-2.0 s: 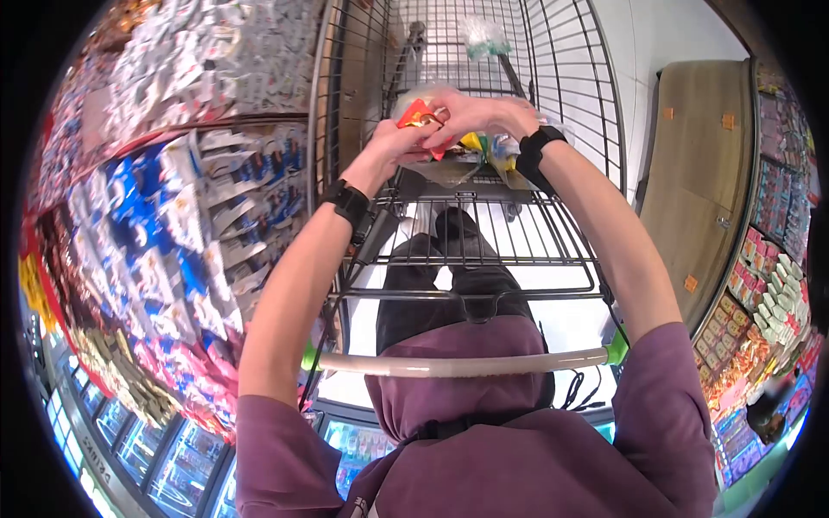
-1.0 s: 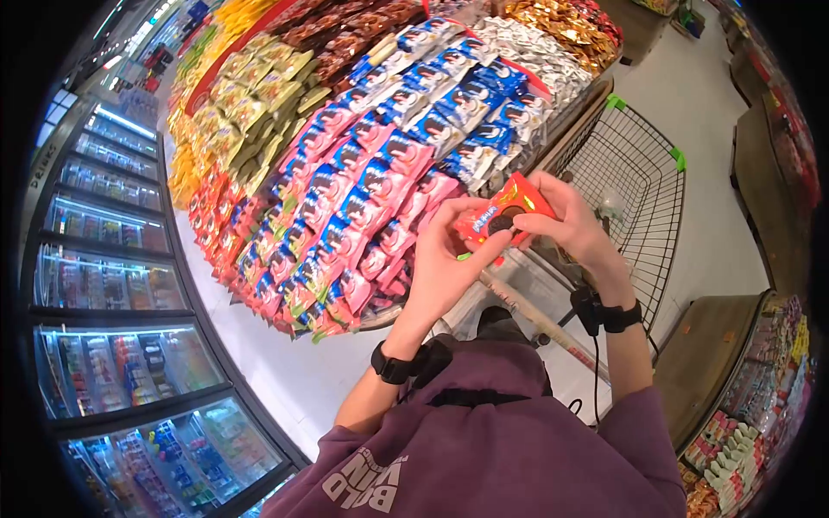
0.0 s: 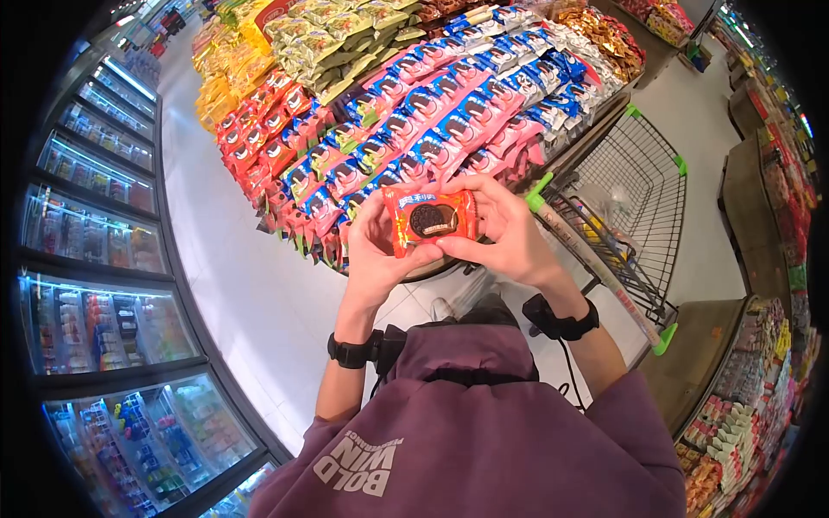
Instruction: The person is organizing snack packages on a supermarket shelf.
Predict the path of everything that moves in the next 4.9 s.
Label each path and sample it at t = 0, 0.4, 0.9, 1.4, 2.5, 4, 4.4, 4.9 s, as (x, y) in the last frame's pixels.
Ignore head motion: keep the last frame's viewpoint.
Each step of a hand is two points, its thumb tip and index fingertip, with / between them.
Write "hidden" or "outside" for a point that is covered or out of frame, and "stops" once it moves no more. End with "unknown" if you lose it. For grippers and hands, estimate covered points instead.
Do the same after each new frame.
red Oreo cookie pack: (430, 219) (409, 223) (411, 259) (339, 267) (234, 231) (205, 155) (205, 147) (218, 130)
shopping cart with green corners: (615, 214) (615, 214) (614, 220) (604, 233) (557, 247) (212, 152) stops
left hand: (443, 249)/(410, 184) (414, 243)/(391, 198) (419, 277)/(390, 238) (339, 287)/(321, 244) (223, 238)/(231, 214) (196, 150)/(196, 160) (196, 139)/(198, 150) (208, 127)/(210, 126)
right hand: (446, 248)/(449, 186) (556, 209)/(565, 190) (568, 251)/(583, 246) (550, 272)/(565, 272) (507, 331)/(516, 335) (213, 149)/(217, 161) (212, 147)/(213, 162) (224, 137)/(227, 149)

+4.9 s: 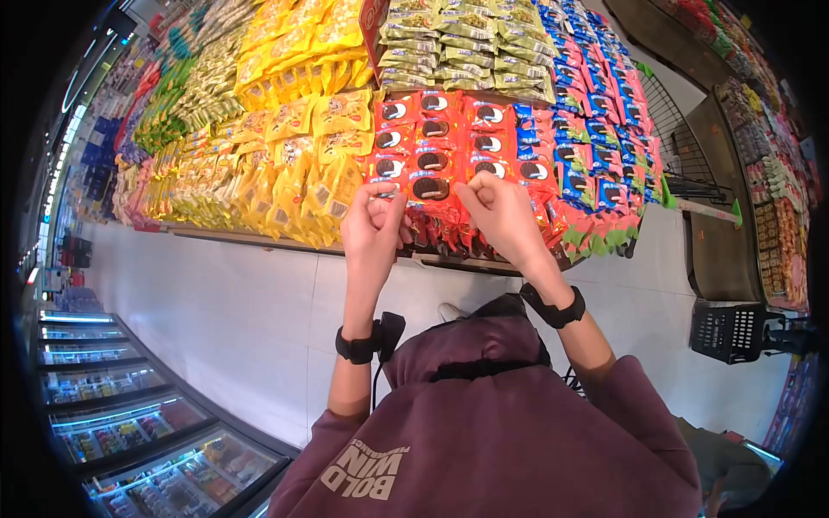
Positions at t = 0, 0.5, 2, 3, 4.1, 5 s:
left hand: (402, 196)/(398, 195) (415, 198)/(405, 177) (424, 206)/(418, 167) (433, 225)/(427, 203) (456, 176)/(434, 147) (404, 175)/(399, 160)
right hand: (462, 189)/(475, 204) (458, 188)/(469, 176) (454, 209)/(452, 185) (441, 199)/(438, 177) (441, 137)/(437, 116) (461, 184)/(468, 174)

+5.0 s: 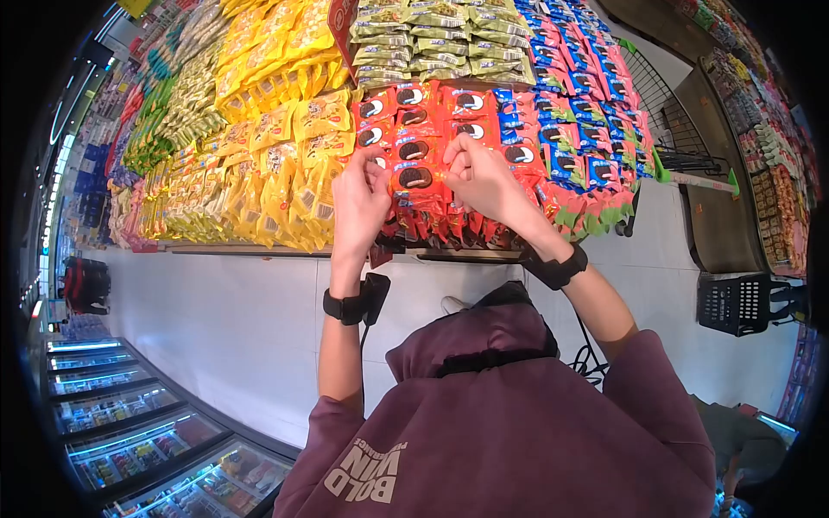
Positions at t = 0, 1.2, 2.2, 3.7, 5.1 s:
left hand: (386, 171)/(380, 156) (389, 153)/(379, 143) (384, 148)/(380, 132) (392, 152)/(387, 137) (419, 218)/(423, 189)
right hand: (444, 175)/(450, 163) (449, 142)/(452, 128) (440, 145)/(453, 133) (443, 150)/(450, 138) (435, 153)/(421, 125)

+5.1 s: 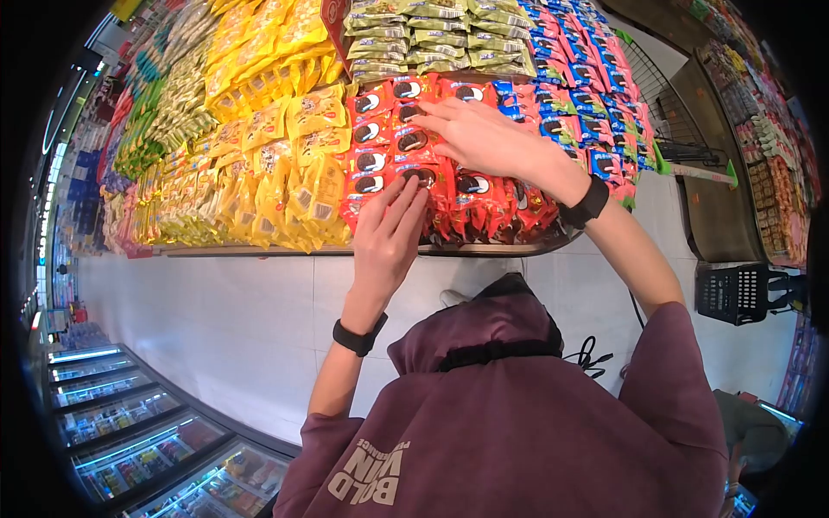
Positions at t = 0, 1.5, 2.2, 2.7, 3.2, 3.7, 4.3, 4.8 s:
left hand: (420, 216)/(425, 186) (407, 171)/(377, 150) (421, 159)/(409, 146) (432, 175)/(407, 142) (402, 122)/(380, 110) (391, 83)/(387, 84) (392, 86)/(392, 84) (398, 84)/(395, 85)
right hand: (436, 149)/(421, 119) (400, 95)/(395, 82) (409, 100)/(402, 80) (440, 148)/(440, 127) (447, 87)/(448, 96) (433, 89)/(432, 98) (443, 89)/(439, 100) (445, 90)/(442, 102)

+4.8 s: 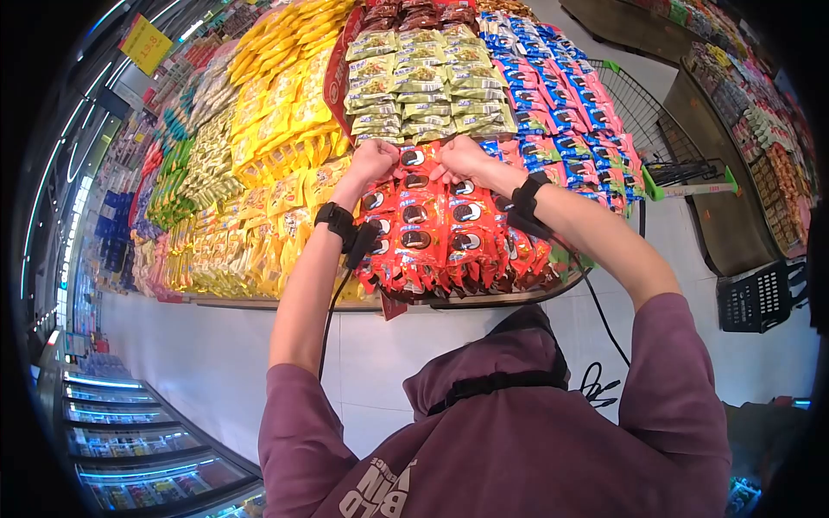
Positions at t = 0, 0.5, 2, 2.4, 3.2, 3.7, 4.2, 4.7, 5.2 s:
left hand: (397, 154)/(396, 155) (391, 161)/(385, 155) (447, 263)/(423, 183) (449, 261)/(421, 188) (530, 321)/(507, 288) (565, 330)/(566, 308) (665, 288)/(664, 276) (663, 310)/(663, 301) (651, 335)/(645, 330)
right hand: (438, 157)/(436, 167) (439, 156)/(436, 168) (426, 185)/(424, 154) (410, 184)/(406, 162) (480, 281)/(465, 270) (547, 330)/(534, 323) (675, 202)/(675, 193) (675, 185)/(673, 187) (666, 186)/(664, 193)

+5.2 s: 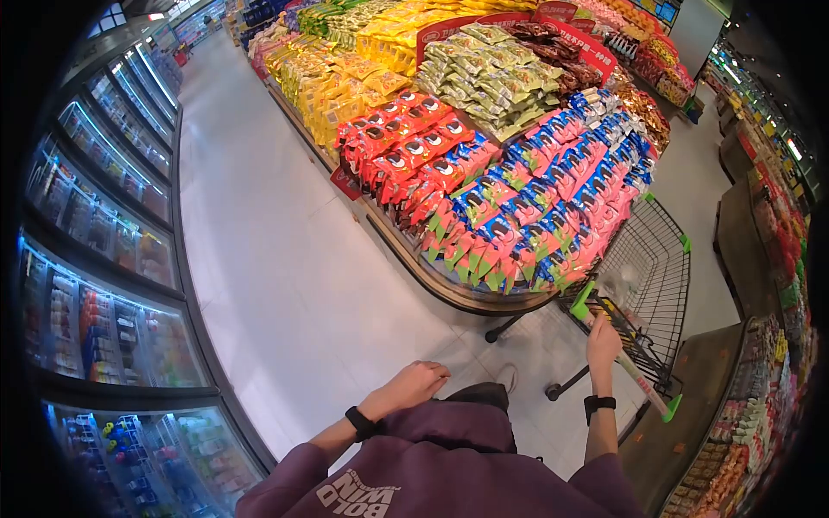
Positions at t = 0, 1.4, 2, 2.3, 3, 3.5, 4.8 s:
shopping cart with green corners: (635, 291) (667, 304) (651, 319) (645, 320) (636, 332) stops
clear plastic bag of mixed snacks: (616, 308) (616, 308) (616, 308) (616, 308) (578, 323) (580, 329) (571, 327)
left hand: (447, 383)/(450, 377) (605, 341)/(595, 340) (583, 361)/(579, 352) (577, 371)/(572, 365) (623, 329)/(615, 325) (574, 324)/(574, 322) (552, 334)/(547, 333)
right hand: (599, 317)/(596, 326) (621, 387)/(625, 369) (639, 406)/(630, 395) (616, 323)/(613, 324) (584, 339)/(580, 337) (591, 328)/(588, 330) (567, 344)/(570, 342)

